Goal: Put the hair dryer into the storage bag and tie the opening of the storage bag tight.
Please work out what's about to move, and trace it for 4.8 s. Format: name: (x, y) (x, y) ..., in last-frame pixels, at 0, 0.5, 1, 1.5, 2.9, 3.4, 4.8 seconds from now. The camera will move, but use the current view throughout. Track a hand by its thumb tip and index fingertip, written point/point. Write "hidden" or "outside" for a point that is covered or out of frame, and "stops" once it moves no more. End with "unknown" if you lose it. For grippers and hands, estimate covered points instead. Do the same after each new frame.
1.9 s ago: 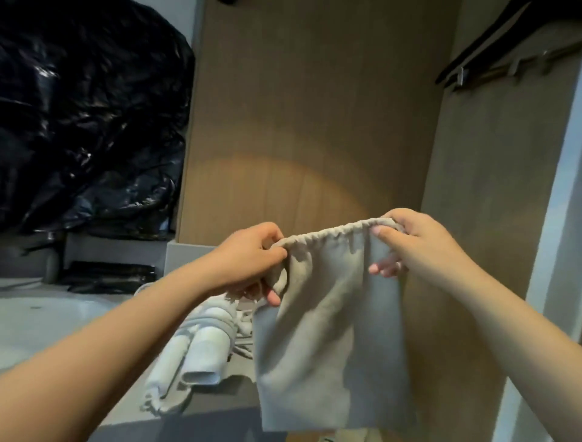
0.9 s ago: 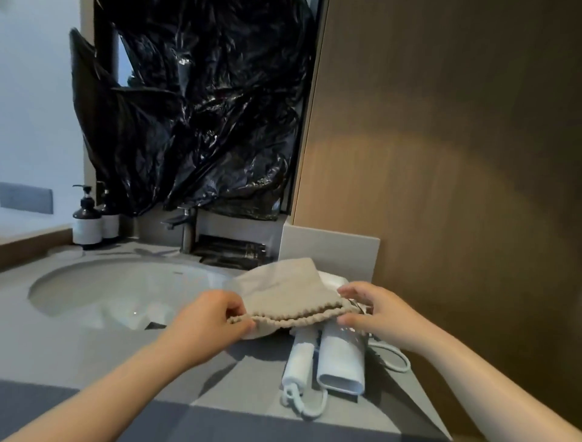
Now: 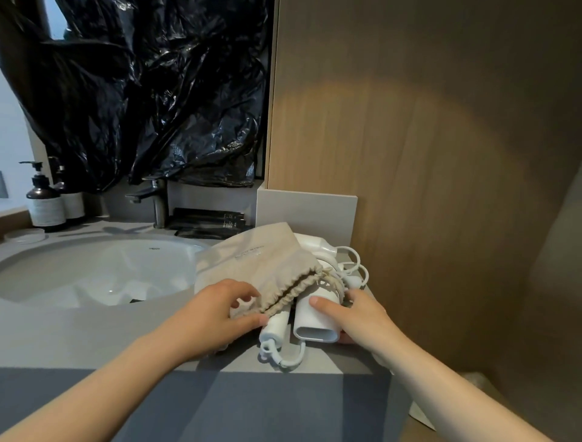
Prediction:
beige drawstring bag: (255, 266) (258, 267) (261, 267) (265, 274) (220, 275) (289, 254) (274, 274)
white hair dryer with wrapped cord: (305, 314) (345, 328) (372, 340) (388, 353) (332, 343) (330, 321) (321, 332)
left hand: (268, 314)/(263, 292) (278, 315)/(272, 295) (284, 311)/(271, 306) (270, 294)/(268, 306) (316, 279)/(318, 282) (295, 286)/(305, 280) (283, 324)/(293, 320)
right hand: (307, 297)/(322, 296) (355, 314)/(358, 317) (376, 326)/(387, 346) (410, 351)/(391, 331) (336, 322)/(345, 317) (330, 300)/(348, 296) (349, 321)/(344, 277)

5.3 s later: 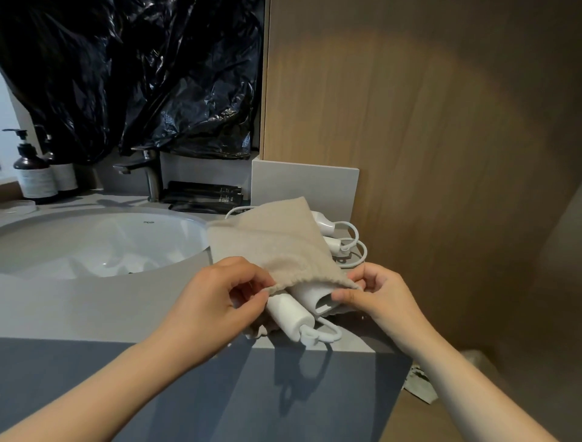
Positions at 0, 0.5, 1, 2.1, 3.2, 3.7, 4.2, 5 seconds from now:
beige drawstring bag: (273, 246) (272, 247) (272, 245) (282, 241) (285, 217) (287, 220) (288, 217) (291, 216)
white hair dryer with wrapped cord: (302, 305) (297, 311) (300, 291) (282, 218) hidden hidden hidden hidden
left hand: (268, 295)/(276, 291) (314, 359)/(262, 244) (278, 313)/(267, 281) (223, 189)/(224, 194) (207, 162)/(200, 184) (189, 155)/(187, 183) (215, 161)/(220, 183) (205, 146)/(216, 162)
right hand: (327, 299)/(339, 286) (331, 296)/(333, 285) (329, 290)/(325, 281) (351, 196)/(350, 188) (379, 152)/(376, 156) (402, 165)/(397, 165) (390, 175)/(384, 175) (396, 149)/(388, 161)

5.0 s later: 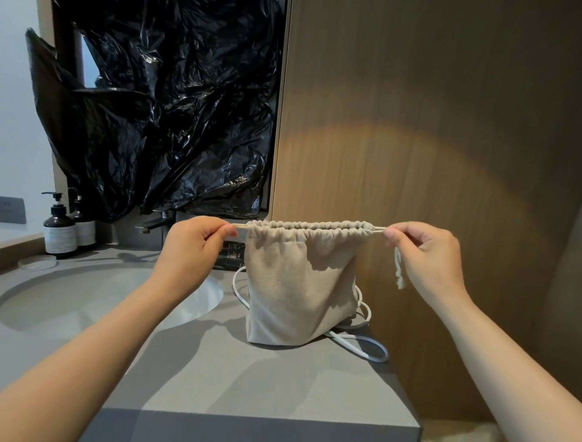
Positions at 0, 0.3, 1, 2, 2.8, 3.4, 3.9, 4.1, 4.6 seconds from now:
beige drawstring bag: (300, 284) (300, 283) (301, 286) (300, 287) (305, 295) (305, 299) (308, 295) (308, 295) (298, 296)
left hand: (229, 223)/(236, 234) (236, 233)/(241, 238) (229, 229)/(230, 237) (252, 230)/(254, 239) (299, 267)/(299, 274) (321, 276)/(317, 270) (305, 278)/(303, 266) (299, 272)/(296, 263) (291, 266)/(289, 260)
right hand: (390, 227)/(384, 237) (374, 241)/(370, 233) (384, 233)/(378, 238) (363, 228)/(355, 236) (354, 313)/(343, 315) (324, 331)/(316, 336) (353, 314)/(345, 314) (372, 285)/(370, 289) (297, 235)/(300, 234)

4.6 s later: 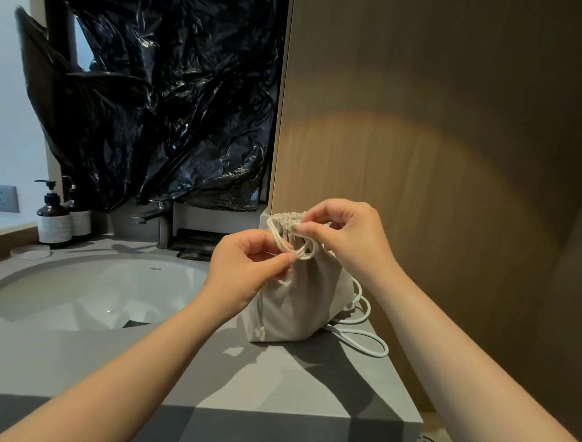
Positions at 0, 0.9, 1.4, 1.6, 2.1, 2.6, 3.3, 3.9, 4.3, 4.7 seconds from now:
beige drawstring bag: (298, 290) (291, 284) (291, 284) (294, 284) (296, 284) (293, 285) (297, 284) (297, 283) (291, 300) (301, 303)
left hand: (292, 258)/(290, 253) (277, 242)/(278, 234) (276, 239)/(276, 233) (279, 238)/(279, 231) (274, 240)/(275, 230) (278, 236)/(281, 236) (258, 226)/(261, 232) (283, 219)/(285, 218) (290, 256)/(300, 238) (288, 275)/(301, 267)
right hand: (298, 227)/(302, 226) (316, 242)/(318, 233) (315, 235)/(317, 242) (312, 235)/(313, 227) (349, 234)/(343, 237) (311, 236)/(314, 229) (350, 226)/(353, 236) (329, 231)/(330, 243) (317, 205)/(333, 237) (322, 236)/(341, 240)

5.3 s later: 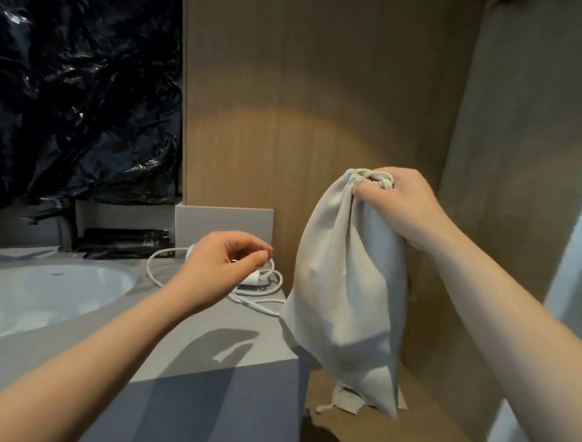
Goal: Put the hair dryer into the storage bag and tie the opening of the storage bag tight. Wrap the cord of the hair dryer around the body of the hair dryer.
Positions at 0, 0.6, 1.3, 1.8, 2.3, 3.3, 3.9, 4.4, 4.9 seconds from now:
beige drawstring bag: (350, 287) (456, 346) (479, 400) (442, 390) (420, 366) (410, 353) stops
flat empty beige drawstring bag: (355, 399) (355, 399) (355, 399) (389, 373) (372, 385) (363, 388) (363, 388) (358, 396) (358, 396)
left hand: (264, 253)/(274, 253) (387, 304)/(391, 300) (394, 365)/(388, 361) (389, 392)/(389, 372) (369, 400)/(364, 397) (360, 389)/(354, 393) (359, 389)/(353, 391) (386, 359)/(381, 356) (382, 297)/(375, 280)
right hand: (355, 184)/(357, 199) (483, 249)/(483, 262) (481, 343)/(478, 342) (448, 348)/(445, 343) (426, 329)/(424, 325) (421, 317)/(424, 312) (422, 329)/(424, 317) (445, 338)/(442, 326) (438, 310)/(435, 293)

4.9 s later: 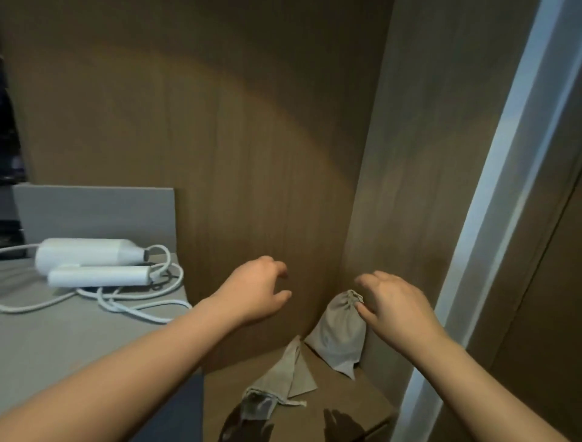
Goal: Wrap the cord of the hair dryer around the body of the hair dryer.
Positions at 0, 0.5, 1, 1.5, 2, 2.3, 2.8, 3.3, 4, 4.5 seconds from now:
white hair dryer with loose cord: (93, 262) (93, 262) (80, 260) (66, 266) (60, 264) (61, 264) (62, 235) (43, 235) (40, 241) (35, 232)
left hand: (294, 287)/(289, 267) (70, 278)/(79, 258) (60, 273)/(64, 250) (72, 292)/(74, 260) (65, 290)/(73, 274) (70, 296)/(75, 278) (36, 246)/(51, 242) (10, 230)/(33, 233) (17, 240)/(12, 231) (6, 234)/(4, 220)
right hand: (352, 295)/(349, 276) (171, 287)/(177, 266) (129, 256)/(146, 237) (122, 261)/(111, 259) (120, 258)/(116, 244) (116, 256)/(110, 240) (129, 239)/(134, 221) (108, 249)/(117, 231) (95, 255)/(103, 237) (104, 256)/(102, 242)

